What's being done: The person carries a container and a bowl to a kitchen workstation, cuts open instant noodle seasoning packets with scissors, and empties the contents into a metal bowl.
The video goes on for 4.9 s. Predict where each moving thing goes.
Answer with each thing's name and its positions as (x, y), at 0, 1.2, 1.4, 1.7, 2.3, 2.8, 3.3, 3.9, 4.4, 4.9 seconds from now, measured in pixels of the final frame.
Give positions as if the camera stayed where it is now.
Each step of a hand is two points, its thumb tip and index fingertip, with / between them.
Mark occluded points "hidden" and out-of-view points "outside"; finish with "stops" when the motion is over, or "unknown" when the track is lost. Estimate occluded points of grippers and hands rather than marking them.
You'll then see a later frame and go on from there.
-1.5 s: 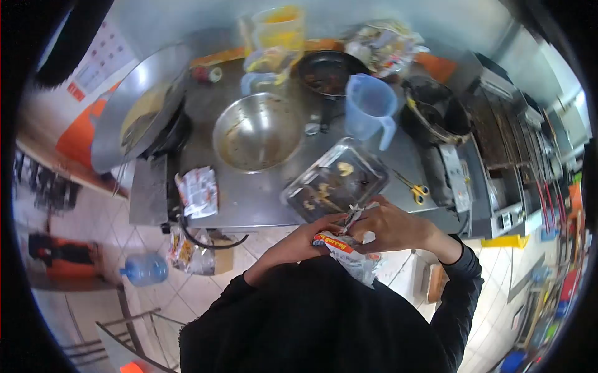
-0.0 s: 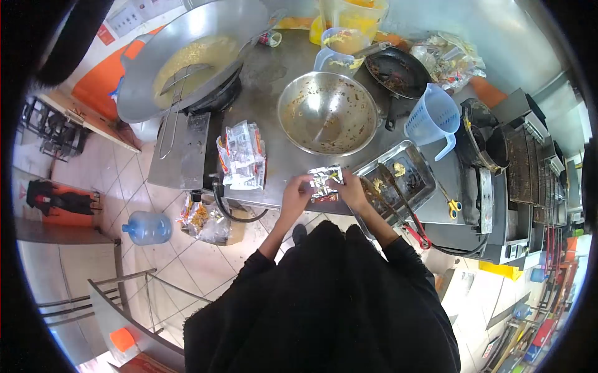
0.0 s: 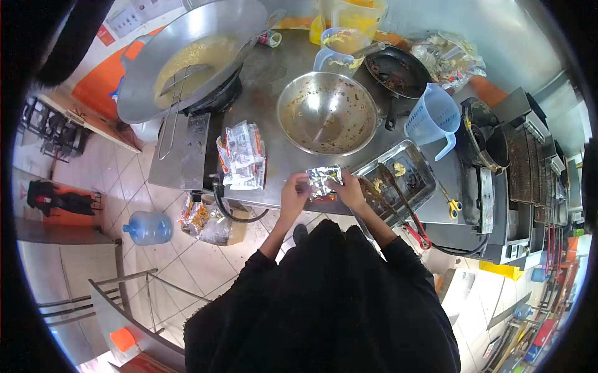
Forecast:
silver foil seasoning sachets: (324, 176) (307, 187) (307, 187) (307, 187) (283, 167) (284, 182) (294, 182) (289, 179) (312, 186) (316, 187)
clear sauce sachet with orange stripe: (323, 195) (296, 195) (296, 195) (296, 195) (296, 195) (305, 186) (311, 189) (317, 185) hidden hidden
clear sauce sachet with orange stripe: hidden hidden hidden hidden (261, 156) (273, 172) (285, 173) (284, 177) stops
left hand: (312, 189)/(305, 173) (251, 187)/(248, 172) (251, 187)/(248, 171) (252, 189)/(250, 172) (251, 179)/(231, 165) (272, 184)/(260, 168) (280, 187)/(279, 174) (280, 180)/(279, 178) (298, 200)/(292, 180) (317, 199)/(311, 184)
right hand: (329, 182)/(331, 174) (242, 155)/(237, 153) (243, 160)/(241, 157) (241, 165)/(240, 159) (268, 153)/(270, 147) (316, 187)/(313, 172) (316, 185)/(319, 177) (329, 175)/(332, 175) (329, 181)/(332, 181) (331, 182)/(335, 182)

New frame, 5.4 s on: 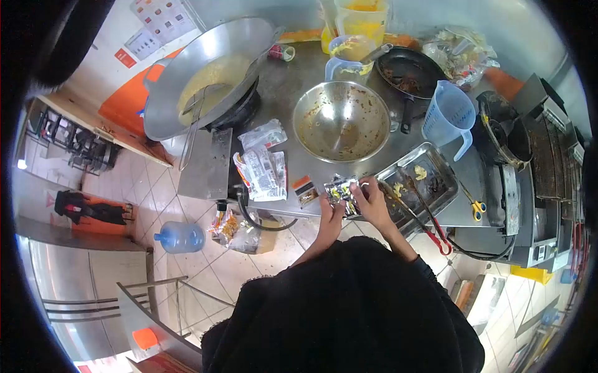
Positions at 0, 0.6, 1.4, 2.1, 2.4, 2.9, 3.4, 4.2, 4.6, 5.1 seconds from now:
silver foil seasoning sachets: (343, 194) (433, 219) (419, 230) (407, 239) (424, 235) (447, 229) (414, 238) (491, 245) (440, 241) (426, 218)
left hand: (342, 202)/(335, 190) (343, 194)/(340, 181) (398, 218)/(403, 206) (412, 221)/(413, 195) (393, 203)/(395, 184) (417, 223)/(422, 209) (426, 225)/(423, 221) (435, 203)/(434, 181) (447, 232)/(447, 213) (438, 213)/(434, 201)
right hand: (353, 186)/(362, 187) (448, 201)/(438, 209) (428, 226)/(431, 228) (422, 232)/(428, 231) (466, 227)/(467, 234) (444, 234)/(446, 231) (432, 231)/(434, 226) (487, 225)/(486, 230) (459, 225)/(457, 224) (451, 208)/(450, 207)

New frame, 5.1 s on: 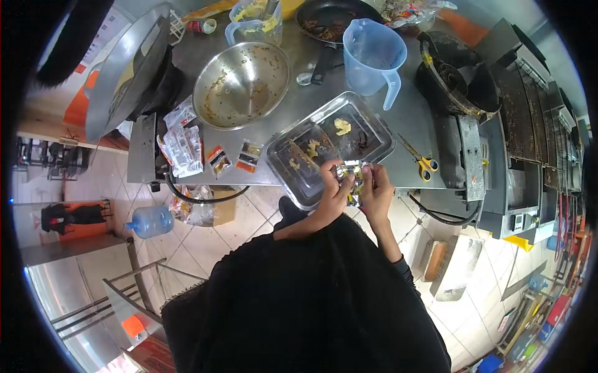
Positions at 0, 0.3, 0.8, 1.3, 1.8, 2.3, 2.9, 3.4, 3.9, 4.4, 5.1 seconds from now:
yellow-handled scissors: (421, 162) (417, 157) (422, 167) (314, 209) (203, 209) (180, 218) (163, 227) (155, 224) (155, 220) (158, 214) (216, 185)
silver foil seasoning sachets: (350, 180) (343, 171) (298, 157) (217, 154) (160, 182) (147, 214) (147, 233) (147, 231) (151, 226) (141, 235) (147, 182)
left hand: (347, 175)/(341, 160) (344, 176)/(340, 162) (307, 171)/(292, 145) (229, 172)/(211, 140) (170, 195)/(156, 176) (154, 220)/(143, 214) (153, 235)/(143, 235) (152, 232)/(144, 231) (155, 227)/(149, 224) (142, 235)/(140, 231) (143, 192)/(145, 171)
right hand: (366, 168)/(367, 167) (425, 166)/(426, 156) (428, 183)/(430, 172) (298, 232)/(300, 211) (193, 231)/(195, 208) (177, 235)/(173, 222) (161, 236)/(159, 232) (153, 231)/(153, 230) (151, 227)/(155, 225) (153, 223)/(158, 219) (203, 193)/(208, 180)

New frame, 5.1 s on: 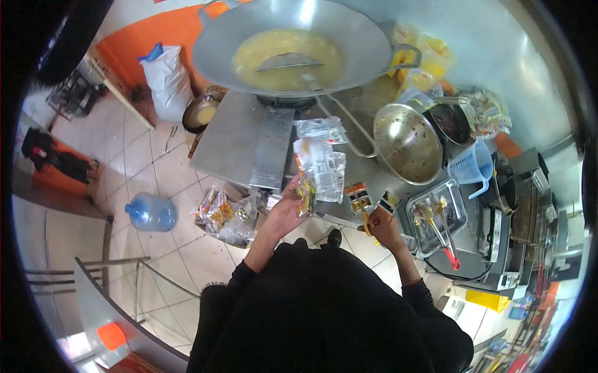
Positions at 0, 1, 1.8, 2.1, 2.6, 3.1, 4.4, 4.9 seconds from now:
yellow-handled scissors: (366, 222) (371, 195) stops
silver foil seasoning sachets: (305, 193) (383, 146) (393, 137) (400, 142) (405, 146) (403, 144) (397, 146) (397, 149)
left hand: (297, 203)/(298, 177) (384, 146)/(386, 146) (401, 135)/(405, 127) (405, 142)/(410, 138) (411, 150)/(420, 139) (412, 148)/(421, 136) (400, 146)/(402, 142) (406, 149)/(405, 146)
right hand: (361, 227)/(371, 217) (390, 207)/(389, 200) (444, 198)/(443, 194) (445, 192)/(445, 188) (420, 152)/(420, 145) (420, 150)/(418, 147) (417, 152)/(413, 148) (410, 153)/(412, 151)

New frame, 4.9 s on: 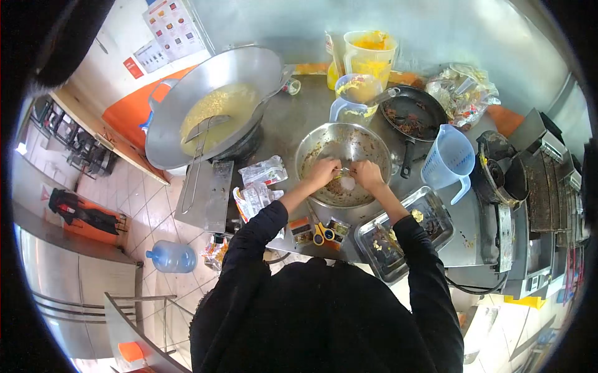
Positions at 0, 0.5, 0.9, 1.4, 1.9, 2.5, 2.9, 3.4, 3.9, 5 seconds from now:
silver foil seasoning sachets: (343, 171) (341, 173) (344, 168) (349, 165) (350, 161) (209, 257) (221, 254) hidden hidden hidden
left hand: (339, 171)/(339, 168) (337, 172)/(337, 170) (337, 171)/(336, 170) (338, 170)/(340, 168) (339, 163)/(337, 165) (207, 267)/(208, 265) (225, 269)/(221, 277) (166, 234)/(165, 231) (275, 257)/(273, 236) (326, 225)/(332, 216)
right hand: (350, 172)/(353, 170) (348, 173)/(351, 172) (351, 171)/(354, 173) (352, 171)/(354, 171) (350, 161)/(350, 154) (329, 169)/(340, 155) (261, 188)/(274, 173) (250, 222)/(251, 217) (279, 241)/(285, 224) (328, 245)/(341, 226)

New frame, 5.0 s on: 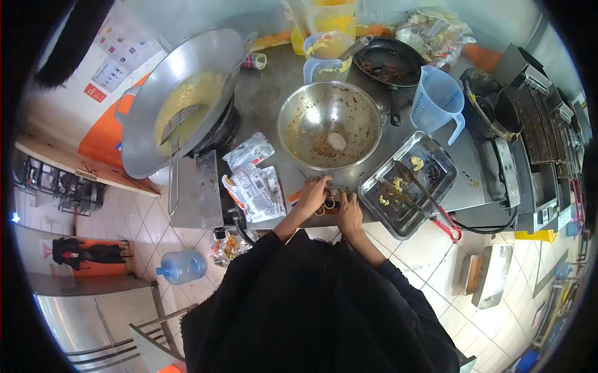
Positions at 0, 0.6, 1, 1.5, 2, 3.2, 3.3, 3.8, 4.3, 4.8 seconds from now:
clear sauce sachet with orange stripe: (337, 197) (337, 199) (302, 208) (271, 245) (266, 251) (275, 251) (276, 251) (278, 248) (274, 251) (271, 251)
left hand: (325, 191)/(330, 180) (321, 188)/(321, 185) (287, 206)/(287, 204) (259, 243)/(264, 232) (254, 245)/(265, 241) (258, 245)/(269, 244) (260, 245)/(270, 245) (266, 247)/(271, 238) (261, 249)/(270, 243) (257, 247)/(265, 247)
right hand: (333, 212)/(341, 189) (337, 195)/(340, 189) (302, 202)/(302, 200) (263, 239)/(265, 239) (257, 247)/(265, 250) (268, 249)/(273, 251) (268, 249)/(273, 251) (270, 247)/(273, 247) (265, 248)/(269, 249) (263, 243)/(275, 249)

